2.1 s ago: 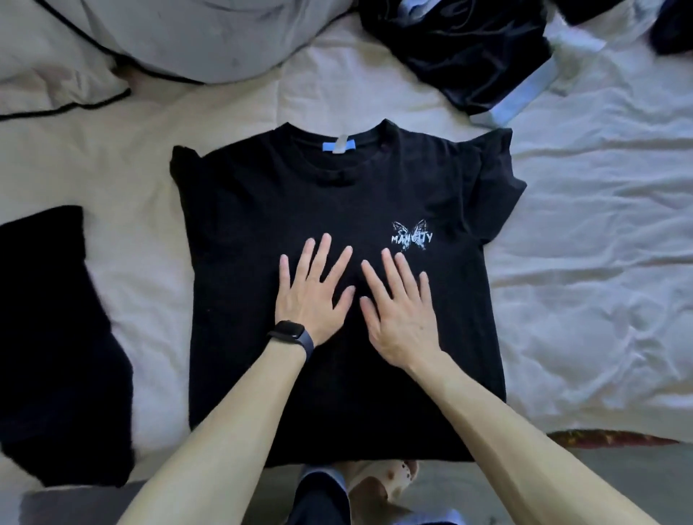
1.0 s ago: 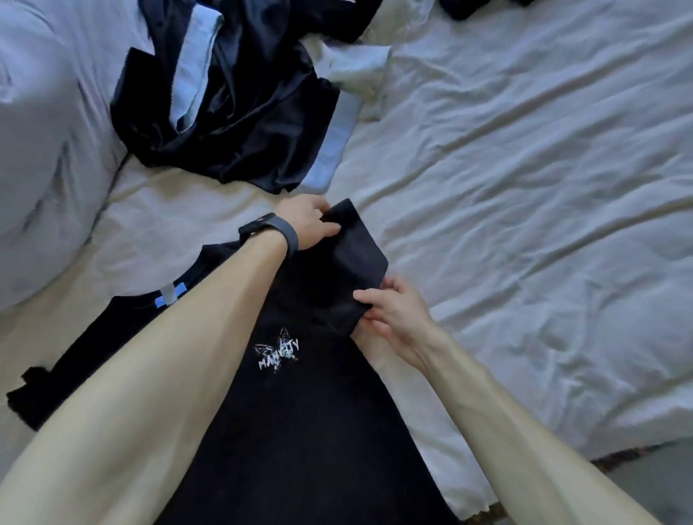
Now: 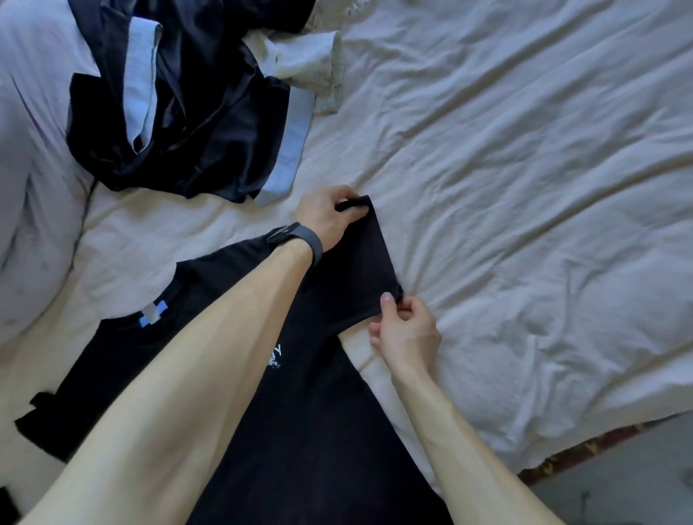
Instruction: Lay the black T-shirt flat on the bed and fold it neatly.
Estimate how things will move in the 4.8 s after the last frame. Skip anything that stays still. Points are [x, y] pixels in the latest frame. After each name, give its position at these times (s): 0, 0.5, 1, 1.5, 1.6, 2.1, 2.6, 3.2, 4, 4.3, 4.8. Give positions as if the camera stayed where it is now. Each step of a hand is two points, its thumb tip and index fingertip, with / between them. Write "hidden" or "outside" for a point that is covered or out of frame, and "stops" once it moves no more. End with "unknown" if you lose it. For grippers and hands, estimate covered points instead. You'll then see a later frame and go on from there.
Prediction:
black T-shirt with butterfly print: [281, 406] [260, 430] [220, 453] [228, 438] [229, 433] [236, 425] [200, 440] [222, 443] [122, 493] outside outside
left hand: [364, 203]/[360, 200] [332, 214]/[337, 208] [174, 336]/[177, 312] [258, 237]/[251, 239] [264, 233]/[258, 240] [264, 241]/[257, 237] [272, 358]/[242, 329] [278, 379]/[245, 343] [48, 451]/[76, 439] [9, 494]/[24, 480] [47, 516]/[26, 512]
right hand: [390, 290]/[387, 304] [364, 304]/[369, 296] [291, 401]/[306, 383] [307, 339]/[310, 351] [315, 338]/[321, 345] [303, 347]/[325, 343] [273, 346]/[285, 355] [264, 329]/[250, 295] [41, 425]/[43, 417] outside [24, 477]/[24, 461]

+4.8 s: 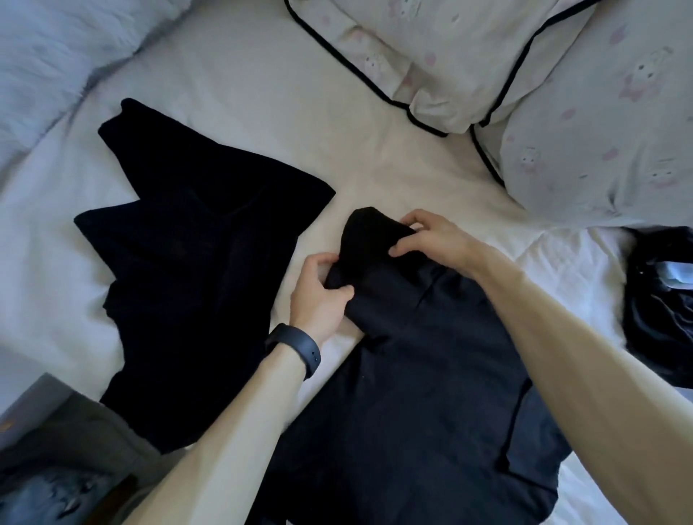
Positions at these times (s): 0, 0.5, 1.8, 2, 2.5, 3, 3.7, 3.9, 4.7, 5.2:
black T-shirt with butterfly print: [417, 406] [421, 401] [460, 438] [461, 438] [473, 443] [464, 444] [450, 447] [449, 463] outside outside
left hand: [349, 285]/[339, 254] [353, 273]/[321, 253] [394, 341]/[382, 325] [403, 340]/[385, 325] [439, 324]/[442, 289] [472, 375]/[494, 331] [449, 408]/[466, 365] [355, 449]/[333, 395] outside outside
right hand: [391, 254]/[393, 237] [381, 222]/[378, 196] [465, 258]/[469, 260] [458, 264]/[467, 261] [498, 335]/[505, 326] [540, 415]/[565, 402] [531, 457]/[550, 443] outside outside outside

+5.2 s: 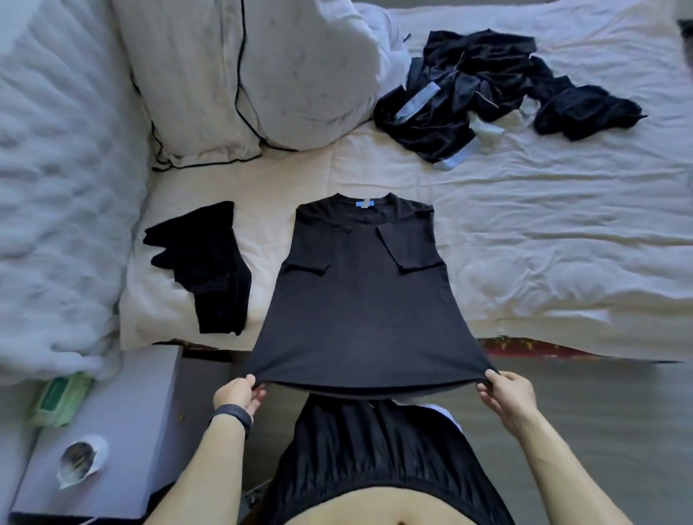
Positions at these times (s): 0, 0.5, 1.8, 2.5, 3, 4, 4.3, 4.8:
black T-shirt with butterfly print: [368, 303] [363, 259] [363, 243] [362, 239] [362, 241] [371, 266] stops
left hand: [252, 384]/[249, 383] [246, 300]/[257, 292] [302, 202]/[297, 208] [297, 199]/[289, 203] [288, 263]/[281, 287] [293, 295]/[278, 294] [355, 272]/[349, 252] [349, 242]/[343, 223]
right hand: [490, 377]/[486, 379] [490, 297]/[486, 291] [433, 208]/[435, 212] [429, 199]/[436, 202] [439, 272]/[444, 286] [447, 300]/[461, 309] [364, 272]/[368, 254] [386, 243]/[393, 227]

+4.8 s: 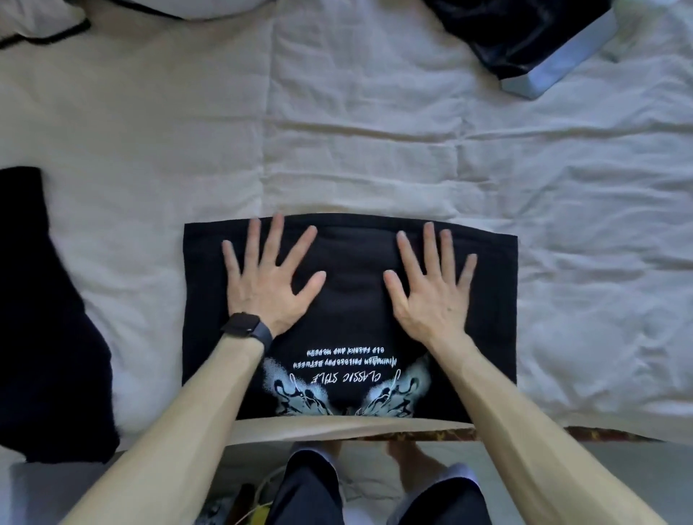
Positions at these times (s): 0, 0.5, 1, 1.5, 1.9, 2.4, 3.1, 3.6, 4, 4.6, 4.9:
black T-shirt with butterfly print: [350, 317] [350, 317] [367, 330] [391, 349] [411, 347] [389, 340] [306, 345] [260, 331] [248, 333] [264, 320] [269, 326]
left hand: [316, 274]/[304, 228] [440, 389]/[409, 357] [490, 419]/[495, 429] [532, 449]/[515, 408] [533, 423]/[509, 420] [533, 453]/[520, 448] [294, 450]/[296, 452] [198, 422]/[202, 427] [179, 428]/[186, 430] [186, 423]/[183, 416] [196, 393]/[196, 403]
right hand: [392, 276]/[408, 236] [530, 340]/[534, 301] [537, 369]/[527, 330] [560, 348]/[551, 346] [542, 340]/[523, 348] [512, 321]/[512, 313] [365, 277]/[377, 277] [228, 258]/[253, 247] [193, 261]/[205, 261] [242, 327]/[250, 306] [306, 391]/[326, 397]

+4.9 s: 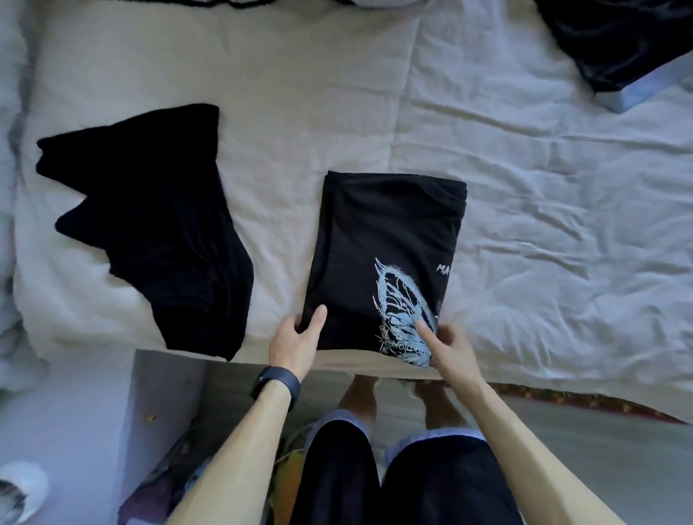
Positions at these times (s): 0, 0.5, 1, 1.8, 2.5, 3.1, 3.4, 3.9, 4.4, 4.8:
black T-shirt with butterfly print: [384, 265] [392, 276] [408, 357] [401, 284] [398, 275] [398, 280] [396, 278] [460, 302] hidden hidden
left hand: [324, 308]/[314, 320] [324, 332]/[321, 346] [321, 430]/[317, 403] [336, 237]/[327, 247] [404, 285]/[407, 249] [350, 262]/[321, 257] [348, 262]/[339, 255] [405, 274]/[401, 258] unknown
right hand: [414, 320]/[419, 332] [438, 343]/[432, 350] [463, 425]/[472, 405] [475, 256]/[478, 247] [419, 267]/[426, 237] [453, 276]/[466, 267] [443, 265]/[449, 264] [534, 298]/[534, 286] unknown

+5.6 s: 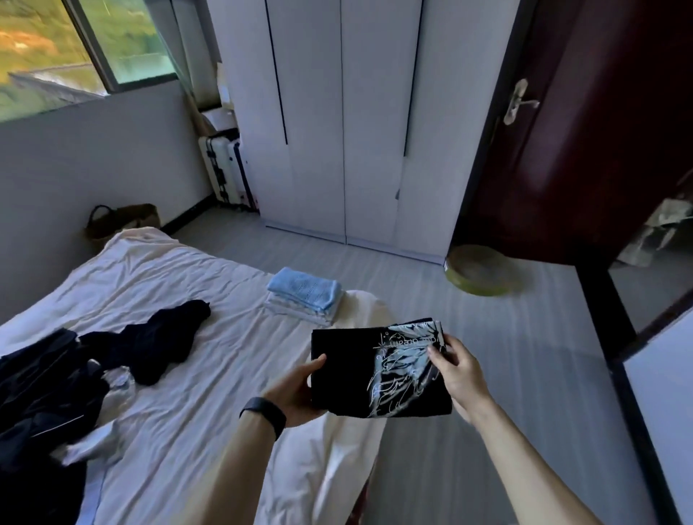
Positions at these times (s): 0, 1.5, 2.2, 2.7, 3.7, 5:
black T-shirt with butterfly print: [379, 369] [403, 205] [338, 235] [305, 268] [303, 286] [303, 286]
left hand: [331, 360]/[337, 366] [380, 199]/[379, 199] [336, 249]/[335, 254] [319, 276]/[321, 284] [304, 279]/[298, 293] [306, 280]/[298, 292]
right hand: [427, 350]/[427, 339] [413, 175]/[413, 177] [321, 205]/[320, 208] [272, 255]/[271, 260] [291, 279]/[280, 290] [290, 277]/[281, 290]

